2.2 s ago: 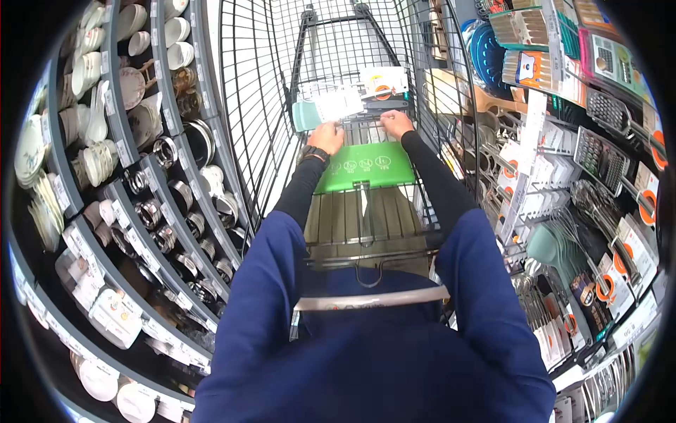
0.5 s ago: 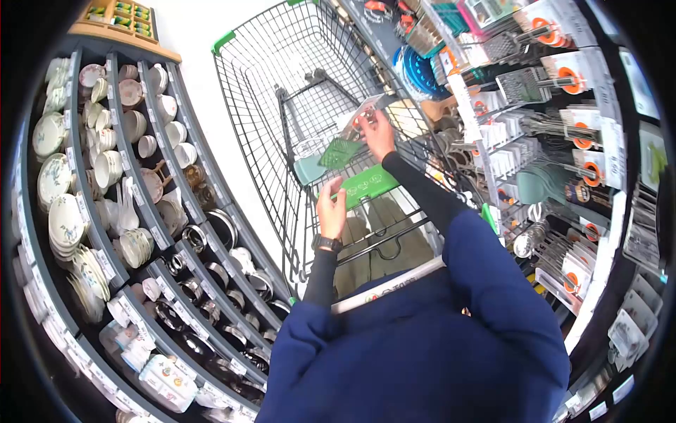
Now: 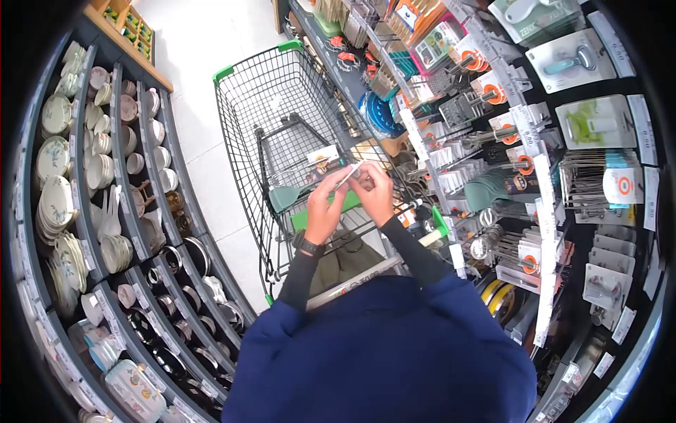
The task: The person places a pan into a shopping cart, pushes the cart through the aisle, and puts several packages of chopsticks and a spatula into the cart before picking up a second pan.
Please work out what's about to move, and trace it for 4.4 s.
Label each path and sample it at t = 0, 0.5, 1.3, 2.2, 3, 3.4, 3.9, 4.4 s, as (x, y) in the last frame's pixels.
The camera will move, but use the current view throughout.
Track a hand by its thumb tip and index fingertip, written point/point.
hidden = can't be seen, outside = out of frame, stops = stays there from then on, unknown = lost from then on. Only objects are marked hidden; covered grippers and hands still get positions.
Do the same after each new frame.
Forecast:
wire shopping cart with green trim: (306, 159) (306, 159) (306, 159) (306, 159) (306, 159) (306, 159) (300, 167) (298, 186)
flat metal grater on a white and orange card: (343, 182) (340, 177) (430, 182) (466, 100) (461, 107) stops
left hand: (348, 187)/(347, 169) (330, 178)/(336, 186) (435, 180)/(430, 180) (490, 77)/(490, 82) (442, 92)/(430, 81) (332, 213)/(324, 205) (316, 238)/(307, 239) (324, 270)/(315, 267)
right hand: (348, 179)/(355, 170) (348, 187)/(360, 180) (460, 187)/(468, 182) (496, 101)/(497, 95) (469, 137)/(474, 129) (372, 208)/(372, 207) (365, 207)/(369, 209) (373, 240)/(375, 241)

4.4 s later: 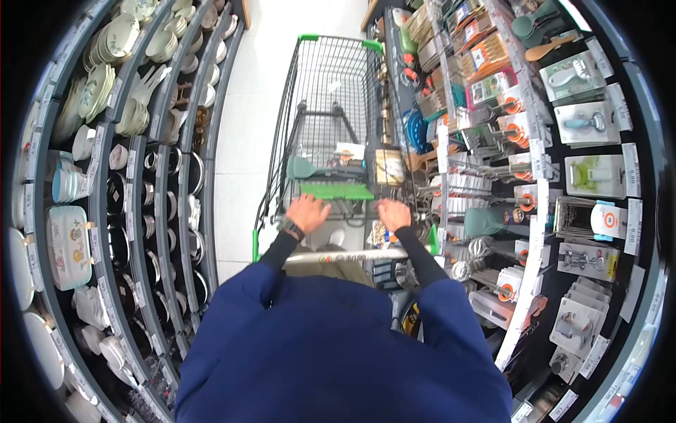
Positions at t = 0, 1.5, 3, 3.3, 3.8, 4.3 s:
wire shopping cart with green trim: (330, 143) (330, 172) (344, 176) (344, 174) (342, 169) (343, 151)
metal whisk on a white and orange card: (341, 153) (341, 153) (341, 175) (342, 179) (353, 175) (382, 205)
left hand: (328, 208)/(319, 205) (335, 196)/(331, 194) (331, 177)/(334, 171) (333, 179)/(334, 175) (340, 176)/(341, 171) (366, 221)/(366, 215)
right hand: (380, 205)/(380, 209) (349, 232)/(354, 239) (360, 222)/(367, 230) (361, 222)/(367, 231) (359, 227)/(361, 234) (398, 225)/(390, 215)

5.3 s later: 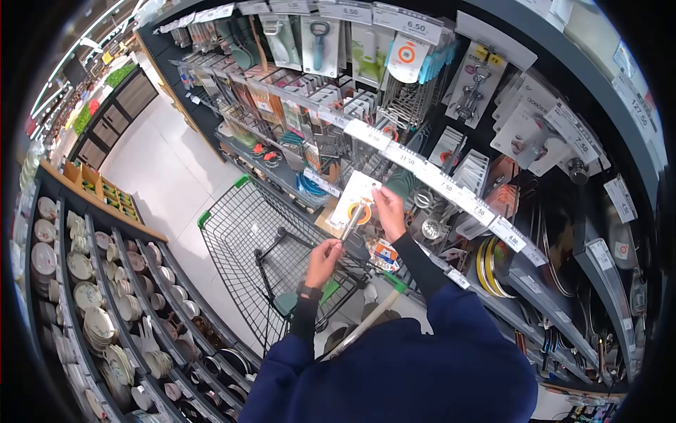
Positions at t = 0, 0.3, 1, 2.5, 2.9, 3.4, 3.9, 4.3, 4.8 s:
wire shopping cart with green trim: (280, 259) (280, 259) (280, 259) (281, 271) (277, 273) (283, 271) (280, 271) (279, 264) (284, 258)
metal whisk on a white and orange card: (353, 218) (360, 189) (359, 168) (371, 161) stops
green silicone spatula with dark label: (315, 290) (315, 290) (315, 290) (315, 290) (315, 290) (315, 294) (317, 292) (312, 289) (275, 279)
left hand: (339, 245)/(342, 242) (354, 208)/(357, 209) (352, 167)/(356, 165) (263, 296)/(263, 294) (283, 301)/(278, 302) (285, 304)/(280, 306) (289, 301)/(286, 306) (289, 298)/(284, 301) (265, 293)/(263, 293)
right hand: (374, 190)/(367, 192) (376, 160)/(377, 155) (377, 134)/(376, 140) (316, 305)/(313, 306) (302, 298)/(302, 297) (308, 292)/(308, 292) (308, 292)/(308, 292) (310, 291)/(312, 291) (315, 296)/(318, 295)

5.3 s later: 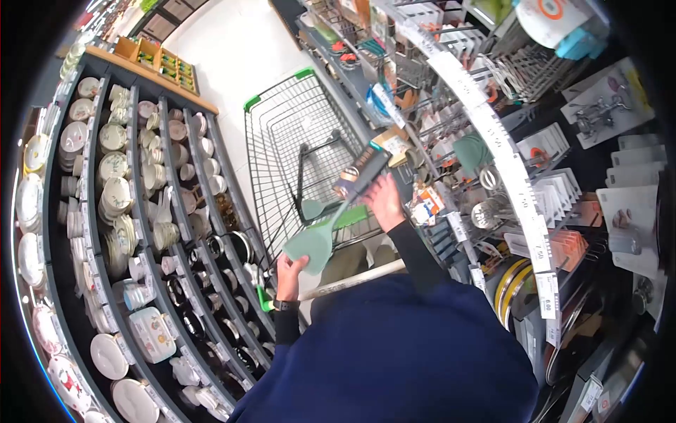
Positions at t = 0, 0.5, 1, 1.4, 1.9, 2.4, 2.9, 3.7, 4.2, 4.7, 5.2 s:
wire shopping cart with green trim: (308, 169) (308, 169) (308, 169) (308, 169) (308, 169) (308, 169) (295, 177) (294, 163) (299, 159) (323, 157) (343, 163)
green silicone spatula with dark label: (338, 214) (404, 189) (417, 178) (416, 177) (448, 160) (477, 146) stops
green silicone spatula with dark label: (322, 206) (322, 206) (322, 206) (322, 206) (322, 206) (322, 206) (322, 206) (315, 191) (331, 189) (314, 168) (397, 187)
left hand: (305, 257)/(303, 244) (363, 233)/(363, 236) (378, 226)/(380, 222) (378, 225)/(380, 221) (368, 216)/(368, 206) (298, 206)/(300, 201) (300, 215)/(299, 218) (310, 211)/(310, 212) (322, 202)/(318, 205) (268, 202)/(270, 198) (333, 227)/(338, 220)
right hand: (388, 173)/(368, 173) (465, 162)/(462, 145) (480, 157)/(474, 144) (475, 156)/(469, 142) (457, 191)/(467, 180) (329, 243)/(327, 240) (332, 217)/(334, 218) (333, 213)/(334, 212) (338, 214)/(339, 212) (343, 232)/(346, 222) (406, 190)/(409, 163)

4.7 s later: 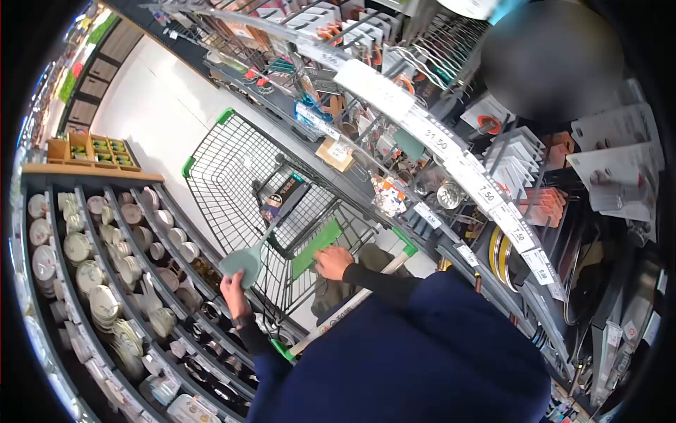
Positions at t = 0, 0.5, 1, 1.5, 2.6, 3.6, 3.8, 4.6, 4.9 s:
wire shopping cart with green trim: (272, 201) (291, 216) (291, 216) (291, 216) (282, 227) (300, 274) (309, 279) (362, 284) (377, 290)
green silicone spatula with dark label: (265, 233) (342, 221) (367, 207) (368, 192) (419, 153) (419, 153) (419, 153) hidden hidden
left hand: (239, 271)/(239, 265) (308, 274)/(310, 263) (336, 261)/(340, 257) (339, 253)/(342, 244) (301, 283)/(303, 282) (313, 315)/(313, 309) (323, 319)/(323, 313) (374, 337)/(368, 333) (392, 341)/(384, 338)
right hand: (320, 267)/(319, 256) (362, 222)/(356, 193) (399, 205)/(391, 174) (392, 198)/(389, 168) (374, 237)/(374, 227) (391, 297)/(392, 291) (402, 302)/(404, 296) (538, 351)/(550, 348) (543, 345)/(554, 343)

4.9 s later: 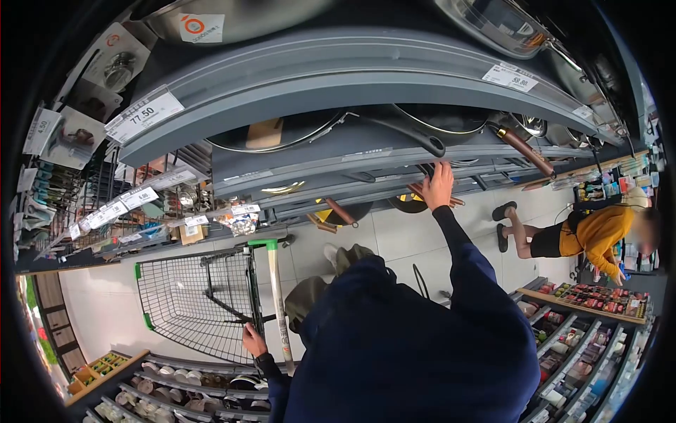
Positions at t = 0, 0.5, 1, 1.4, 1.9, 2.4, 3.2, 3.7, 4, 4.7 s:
wire shopping cart with green trim: (206, 296) (212, 296) (206, 300) (205, 304) (206, 300) (204, 301) (206, 319) (195, 343) (193, 346) (190, 347)
frying pan with orange label: hidden hidden hidden hidden (409, 171) (397, 176) (339, 256) (262, 322) (259, 331) (251, 338)
left hand: (247, 323)/(251, 325) (253, 321)/(255, 322) (251, 322)/(253, 322) (248, 321)/(250, 322) (247, 319)/(250, 320) (246, 319)/(250, 324) (241, 324)/(242, 322) (238, 361)/(241, 353) (243, 369)/(244, 360) (228, 354)/(222, 347)
right hand: (429, 177)/(436, 160) (419, 165)/(428, 160) (413, 155)/(417, 149) (412, 156)/(418, 147) (417, 170)/(432, 172) (429, 213)/(441, 215) (392, 303)/(409, 302) (322, 321)/(329, 311) (313, 325)/(317, 315) (303, 327)/(304, 316)

